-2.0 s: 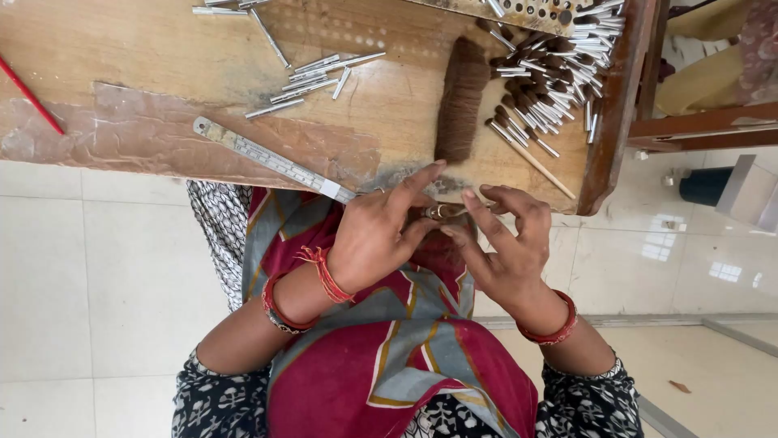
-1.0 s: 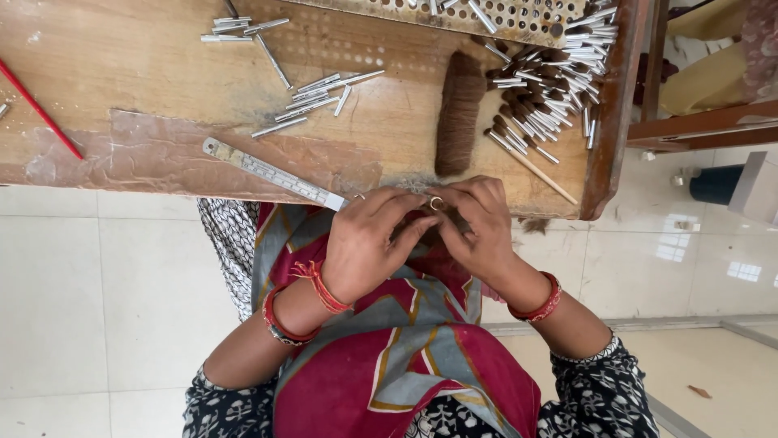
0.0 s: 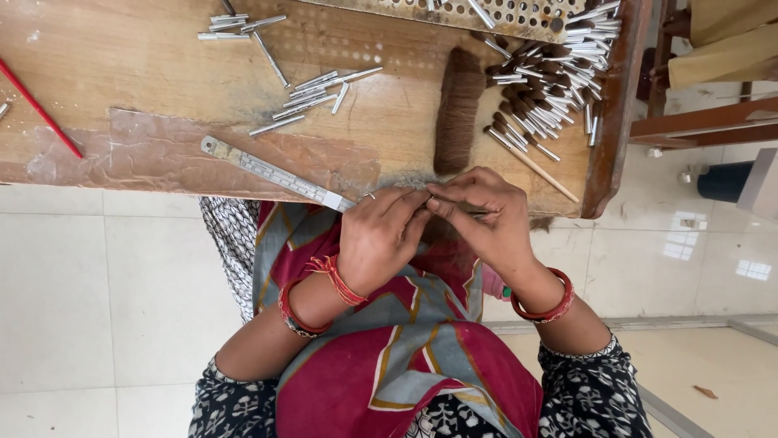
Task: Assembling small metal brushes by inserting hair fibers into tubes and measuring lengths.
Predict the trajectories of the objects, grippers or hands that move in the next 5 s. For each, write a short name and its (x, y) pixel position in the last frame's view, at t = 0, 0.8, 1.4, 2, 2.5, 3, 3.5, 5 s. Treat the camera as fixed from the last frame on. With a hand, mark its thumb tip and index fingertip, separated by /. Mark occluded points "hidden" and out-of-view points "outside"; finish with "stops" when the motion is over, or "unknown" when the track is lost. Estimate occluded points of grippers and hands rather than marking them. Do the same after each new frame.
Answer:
silver metal tube: (339, 99) (339, 99) (339, 99) (339, 99) (380, 164) (424, 234) (433, 247) (426, 234)
small tuft of brown hair: (432, 216) (439, 240) (428, 248) (423, 251) (439, 240) (441, 244) (442, 252) (446, 243)
left hand: (422, 213)/(422, 198) (428, 244)/(439, 244) (423, 245)/(423, 247) (418, 253)/(419, 257) (338, 102)/(328, 90) (409, 234)/(415, 222) (418, 238)/(418, 233) (410, 234)/(407, 220)
right hand: (435, 206)/(434, 187) (453, 244)/(450, 236) (443, 258)/(443, 226) (441, 256)/(430, 244) (451, 245)/(445, 234) (455, 251)/(455, 238) (449, 253)/(450, 242) (441, 264)/(451, 215)

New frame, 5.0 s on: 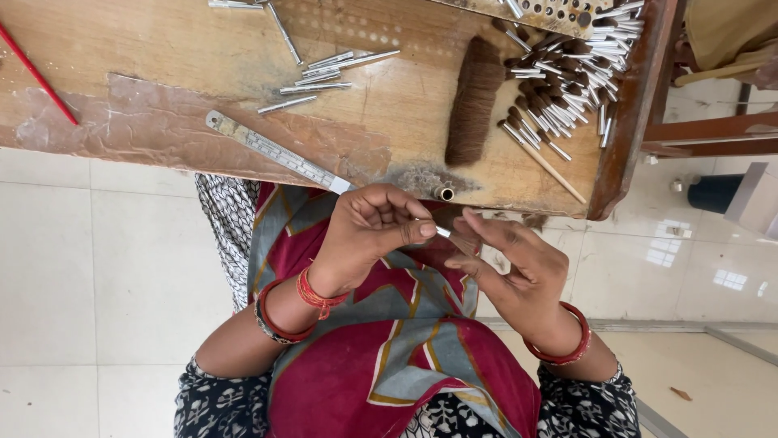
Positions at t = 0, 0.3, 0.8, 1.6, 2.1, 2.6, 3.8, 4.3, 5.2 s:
silver metal tube: (438, 230) (443, 233) (442, 229) (431, 219) (415, 181) (422, 180) (451, 209) (450, 218) (440, 217)
metal-tipped wooden stick: (545, 164) (545, 164) (545, 164) (545, 164) (527, 142) (479, 222) (532, 165) stops
left hand: (423, 229)/(422, 215) (429, 229)/(429, 218) (425, 228)/(423, 217) (430, 229)/(434, 212) (417, 192)/(414, 179) (421, 187)/(415, 173) (447, 225)/(449, 208) (452, 233)/(450, 213) (429, 237)/(426, 217)
right hand: (454, 261)/(469, 212) (461, 249)/(462, 225) (455, 256)/(478, 222) (443, 239)/(454, 222) (543, 169)/(549, 149) (481, 231)/(485, 216) (470, 215)/(473, 197) (464, 218)/(466, 210) (442, 229)/(446, 222)

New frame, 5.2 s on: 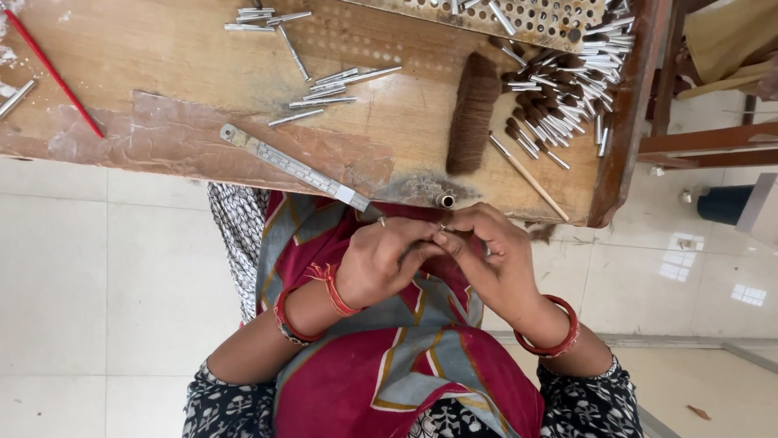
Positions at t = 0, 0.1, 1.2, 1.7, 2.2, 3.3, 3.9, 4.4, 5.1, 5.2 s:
silver metal tube: (441, 229) (438, 231) (377, 222) hidden hidden hidden hidden hidden hidden hidden
small tuft of brown hair: hidden hidden hidden hidden hidden hidden (469, 204) (464, 212) (458, 242) (459, 243)
left hand: (430, 247)/(427, 228) (415, 262)/(429, 245) (329, 220)/(332, 196) (416, 185)/(417, 148) (467, 156)/(494, 100) (463, 180)/(501, 89) (475, 177)/(507, 88) (420, 197)/(416, 158) (454, 241)/(453, 239) (457, 242)/(449, 245)
right hand: (443, 240)/(447, 233) (439, 241)/(442, 233) (386, 235)/(379, 218) (539, 164)/(545, 147) (496, 205)/(474, 183) (482, 206)/(476, 198) (483, 222)/(477, 206) (473, 226)/(468, 207) (459, 257)/(468, 229) (457, 262)/(466, 232)

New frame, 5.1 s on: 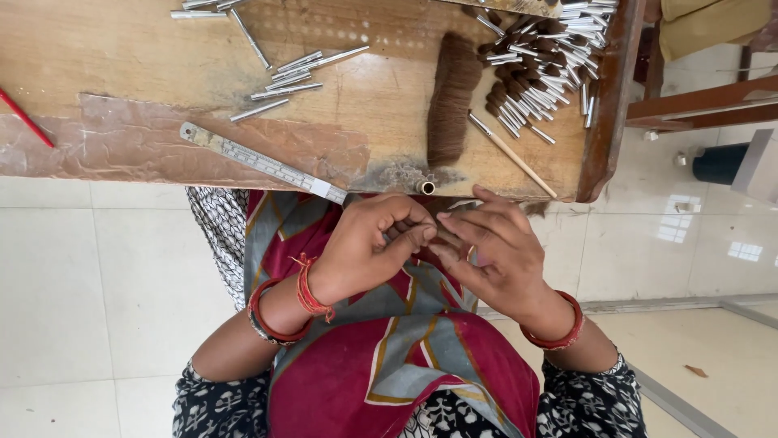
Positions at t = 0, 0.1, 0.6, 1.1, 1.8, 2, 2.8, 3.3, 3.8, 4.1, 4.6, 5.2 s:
small brass shaping cup: (428, 187) (428, 187) (428, 187) (436, 199) (431, 204) (433, 211) (435, 196) (431, 193) stops
small tuft of brown hair: (434, 231) (436, 232) (434, 212) (432, 192) (417, 205) (423, 210) (423, 196) (422, 195) (427, 207) (430, 214) (435, 227) (436, 228)
left hand: (430, 231)/(429, 228) (434, 231)/(427, 234) (400, 220)/(397, 217) (424, 208)/(434, 186) (417, 213)/(420, 161) (417, 220)/(425, 166) (427, 212)/(412, 184) (423, 205)/(417, 187) (419, 206)/(417, 186) (422, 206)/(417, 191) (421, 227)/(434, 228) (422, 231)/(427, 233)
right hand: (437, 246)/(444, 217) (435, 252)/(441, 220) (456, 220)/(457, 213) (448, 206)/(448, 192) (440, 223)/(442, 191) (431, 226)/(433, 196) (438, 206)/(433, 180) (435, 206)/(430, 183) (431, 204)/(430, 176) (432, 198)/(430, 183) (450, 231)/(450, 222) (458, 231)/(454, 221)

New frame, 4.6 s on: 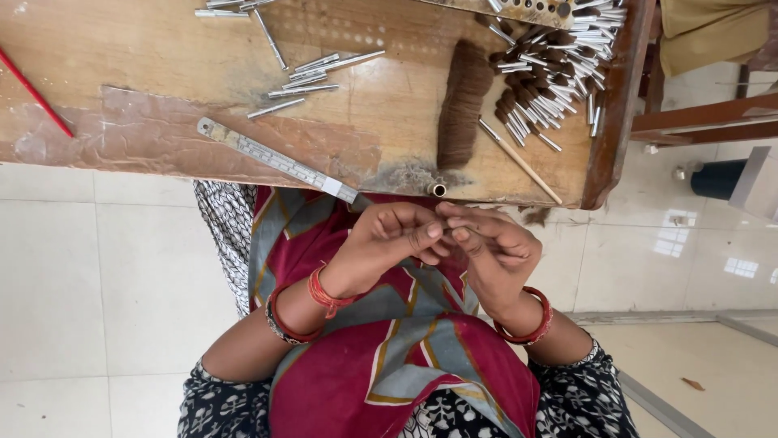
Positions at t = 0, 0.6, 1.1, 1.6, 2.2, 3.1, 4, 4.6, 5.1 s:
silver metal tube: hidden hidden hidden hidden hidden (408, 206) (436, 239) (428, 230) (425, 231)
small tuft of brown hair: (445, 229) (446, 230) (429, 234) (429, 243) (430, 236) (433, 226) (443, 242) (436, 238) (437, 239)
small bunch of silver tubes: (227, 7) (227, 7) (227, 7) (227, 7) (237, 18) (244, 63) stops
left hand: (431, 229)/(444, 231) (432, 232)/(436, 235) (428, 237)/(426, 238) (423, 244)/(424, 247) (218, 13)/(210, 7) (406, 228)/(416, 179) (425, 226)/(424, 221) (417, 223)/(412, 220) (414, 221)/(412, 218)
right hand: (461, 233)/(460, 225) (468, 234)/(465, 224) (440, 248)/(438, 223) (444, 250)/(436, 235) (455, 241)/(447, 224) (452, 236)/(450, 225) (448, 240)/(453, 230) (441, 239)/(441, 219) (441, 246)/(435, 221)

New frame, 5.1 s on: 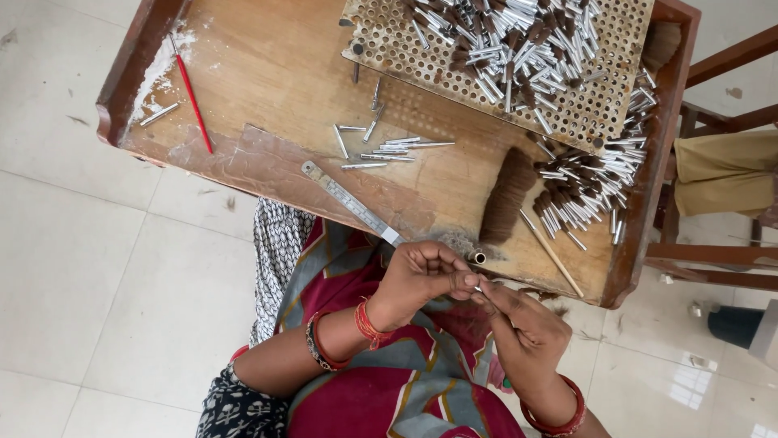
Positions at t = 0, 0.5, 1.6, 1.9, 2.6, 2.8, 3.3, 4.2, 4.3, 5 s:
silver metal tube: (475, 287) (473, 279) (482, 282) (475, 276) (458, 237) (462, 241) (472, 254) (487, 266) stops
metal-tipped wooden stick: (552, 253) (552, 253) (552, 253) (552, 253) (530, 283) (505, 292) (500, 290) (567, 257) stops
left hand: (468, 276)/(466, 274) (469, 279)/(467, 265) (470, 282)/(464, 273) (472, 282)/(477, 265) (458, 237)/(464, 230) (461, 240)/(467, 232) (471, 257)/(473, 250) (480, 279)/(480, 266) (481, 285)/(482, 272) (483, 290)/(485, 274)
right hand: (487, 303)/(487, 280) (489, 301)/(494, 277) (480, 306)/(503, 274) (483, 288)/(494, 274) (534, 282)/(538, 266) (512, 293)/(509, 276) (506, 294)/(503, 275) (498, 275)/(503, 259) (490, 279)/(495, 265) (496, 278)/(497, 271)

